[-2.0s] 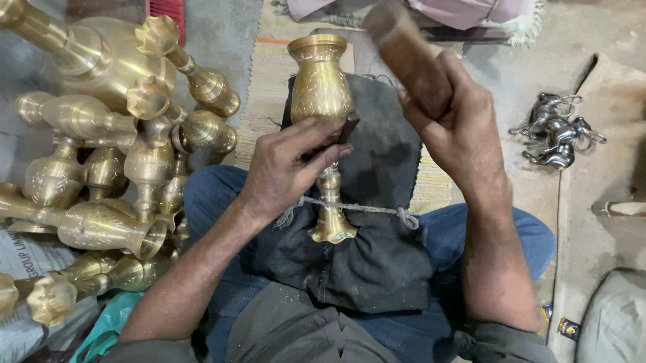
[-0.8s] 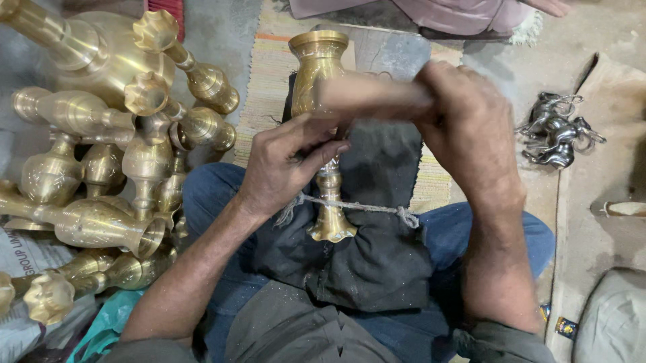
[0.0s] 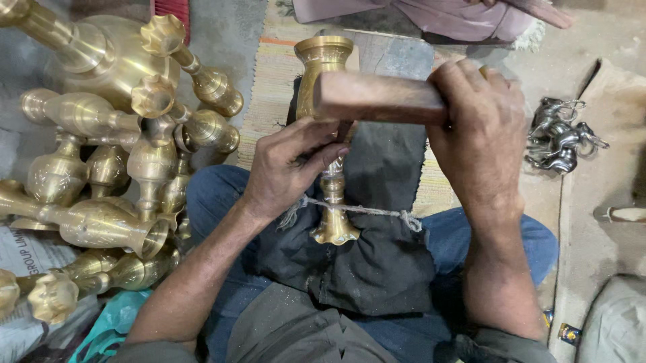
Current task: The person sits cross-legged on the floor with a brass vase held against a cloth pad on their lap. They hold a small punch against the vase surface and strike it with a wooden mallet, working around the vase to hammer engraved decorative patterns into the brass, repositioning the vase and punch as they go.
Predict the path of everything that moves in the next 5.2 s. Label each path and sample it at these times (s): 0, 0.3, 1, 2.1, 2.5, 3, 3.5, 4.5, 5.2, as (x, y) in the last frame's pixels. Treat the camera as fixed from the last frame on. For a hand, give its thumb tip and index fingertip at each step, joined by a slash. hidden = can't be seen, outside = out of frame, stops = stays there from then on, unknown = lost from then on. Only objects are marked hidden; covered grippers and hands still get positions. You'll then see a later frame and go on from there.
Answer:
engraved brass vase: (329, 125) (327, 113) (328, 112) (333, 125) (326, 115) (320, 112) (319, 113) (322, 130) (322, 117)
wooden mallet block: (396, 100) (415, 77) (406, 83) (366, 67) (388, 58) (396, 88) (403, 72) (380, 107) (392, 82)
small metal punch: (344, 131) (343, 128) (337, 130) (305, 131) (348, 132) (344, 130) (338, 127) (339, 137) (341, 134)
left hand: (344, 154)/(340, 126) (341, 156)/(343, 122) (339, 154)/(341, 123) (322, 147)/(313, 121) (350, 153)/(344, 120) (342, 153)/(340, 126) (337, 153)/(330, 125) stops
right hand: (434, 106)/(439, 86) (422, 105)/(445, 86) (415, 96)/(439, 77) (348, 122)/(359, 42) (392, 85)/(412, 60) (413, 94)/(433, 80) (405, 109)/(428, 91) (414, 107)/(420, 89) (402, 111)/(419, 93)

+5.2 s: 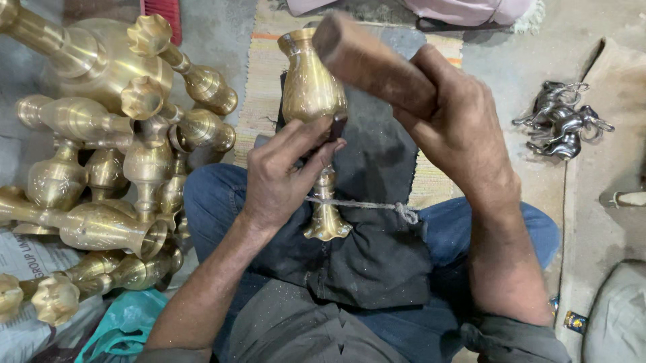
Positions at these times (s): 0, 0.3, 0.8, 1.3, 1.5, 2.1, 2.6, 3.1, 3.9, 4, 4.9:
engraved brass vase: (316, 111) (317, 123) (318, 121) (318, 113) (317, 111) (319, 111) (321, 127) (324, 125) (314, 106) stops
wooden mallet block: (386, 73) (372, 99) (375, 96) (388, 65) (385, 66) (383, 71) (375, 103) (364, 90) (409, 63) (417, 64) (409, 92)
small metal punch: (336, 128) (333, 131) (334, 130) (335, 127) (332, 127) (330, 129) (323, 134) (295, 118) (352, 109) (354, 112) (350, 117)
left hand: (336, 151)/(327, 120) (336, 145)/(327, 128) (337, 149)/(331, 124) (336, 152)/(326, 122) (333, 152)/(324, 120) (334, 152)/(326, 122) (329, 152)/(321, 131) (313, 131)/(304, 115) (348, 134)/(349, 99) (347, 136)/(350, 99) (344, 142)/(348, 105)
right hand: (398, 102)/(414, 82) (405, 102)/(415, 86) (413, 97)/(418, 76) (400, 100)/(421, 77) (399, 103)/(416, 77) (398, 106)/(417, 81) (415, 101)/(418, 85) (395, 102)/(399, 76) (415, 82)/(433, 64) (418, 80)/(440, 66) (413, 86)/(425, 76)

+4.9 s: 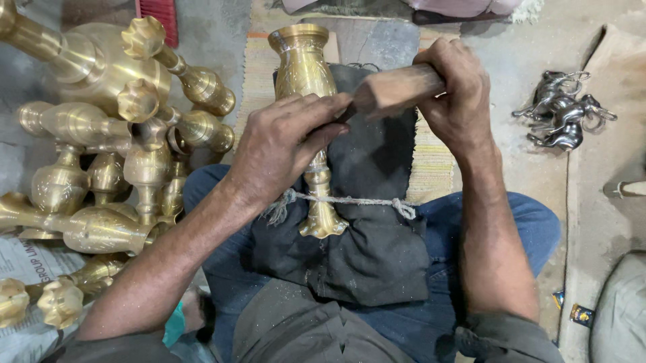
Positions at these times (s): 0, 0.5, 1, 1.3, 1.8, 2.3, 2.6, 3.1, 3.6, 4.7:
wooden mallet block: (406, 87) (433, 53) (428, 66) (408, 88) (429, 84) (455, 67) (411, 95) (431, 78) (491, 41) (479, 46)
left hand: (341, 139)/(344, 102) (344, 135)/(345, 100) (344, 143)/(350, 106) (344, 144)/(349, 108) (346, 144)/(354, 105) (340, 149)/(349, 110) (342, 147)/(347, 110) (345, 145)/(351, 108) (339, 149)/(347, 110) (331, 151)/(337, 112)
right hand: (410, 80)/(422, 70) (413, 71)/(429, 51) (413, 72)/(431, 57) (425, 80)/(430, 69) (432, 69)/(443, 64) (423, 64)/(445, 53) (431, 78)/(436, 74) (436, 74)/(448, 66) (433, 59)/(439, 70) (417, 70)/(430, 74)

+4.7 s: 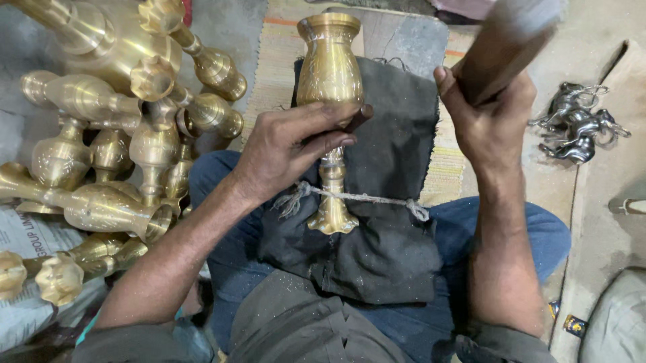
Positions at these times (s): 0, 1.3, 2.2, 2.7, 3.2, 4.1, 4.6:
engraved brass vase: (330, 103) (339, 105) (344, 112) (344, 106) (344, 111) stops
wooden mallet block: (505, 50) (371, 45) (416, 54) (403, 19) (413, 67) (412, 66) (391, 54)
small metal punch: (357, 119) (328, 106) (324, 111) (330, 96) (327, 113) (328, 113) (326, 108)
left hand: (343, 146)/(353, 107) (339, 123)/(325, 92) (345, 116)/(337, 97) (343, 115)/(329, 87) (343, 119)/(331, 98) (343, 122)/(326, 95) (340, 124)/(321, 99)
right hand: (438, 70)/(451, 75) (355, 108)/(367, 9) (461, 34)/(463, 7) (448, 51)/(447, 13) (451, 52)/(457, 32) (459, 59)/(454, 29) (438, 73)/(450, 48)

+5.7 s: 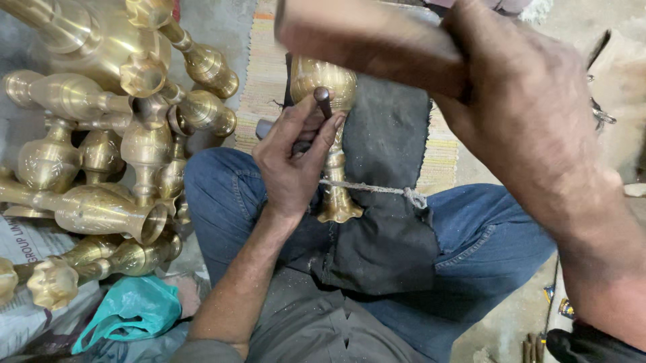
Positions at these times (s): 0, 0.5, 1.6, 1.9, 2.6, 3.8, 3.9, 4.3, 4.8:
engraved brass vase: (331, 107) (327, 109) (330, 106) (339, 106) (326, 94) stops
wooden mallet block: (396, 44) (420, 78) (375, 26) (342, 31) (422, 56) (426, 70) (471, 45) (482, 46) (425, 84)
small metal punch: (324, 104) (331, 116) (246, 124) (291, 126) (358, 95) (355, 89) (360, 84) (361, 89) (358, 97)
left hand: (335, 123)/(319, 97) (344, 124)/(333, 109) (268, 127)/(246, 111) (305, 131)/(291, 108) (357, 119)/(358, 84) (358, 111)/(356, 78) (356, 112)/(355, 78) (354, 116)/(354, 81) (357, 121)/(358, 84)
right hand: (444, 71)/(456, 44) (471, 73)/(467, 56) (358, 85)/outside (343, 101)/(359, 3) (445, 87)/(461, 43) (451, 86)/(475, 72) (444, 85)/(478, 69) (451, 83)/(478, 46) (453, 104)/(474, 89)

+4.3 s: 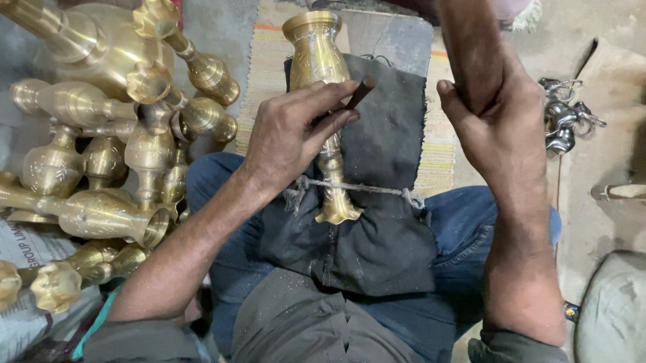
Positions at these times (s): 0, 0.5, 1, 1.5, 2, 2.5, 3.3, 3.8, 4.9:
engraved brass vase: (324, 97) (325, 98) (325, 98) (326, 99) (326, 98) (329, 102) (333, 101) (334, 110) (336, 109)
wooden mallet block: (474, 52) (422, 90) (440, 92) (479, 67) (437, 83) (413, 108) (452, 63) (373, 53) (402, 59)
small metal punch: (359, 95) (356, 103) (359, 107) (356, 107) (357, 110) (340, 126) (347, 115) (300, 91) (331, 106)
left hand: (353, 121)/(353, 87) (355, 125)/(357, 91) (354, 133)/(359, 96) (349, 135)/(354, 98) (349, 137)/(353, 99) (340, 142)/(346, 111) (345, 140)/(351, 106) (317, 113)/(315, 92) (339, 117)/(330, 95)
right hand: (446, 87)/(471, 52) (449, 108)/(468, 94) (453, 99)/(473, 89) (442, 93)/(476, 68) (450, 110)/(474, 97) (448, 117)/(458, 103) (449, 88)/(479, 76) (365, 91)/(396, 22) (435, 64)/(430, 23)

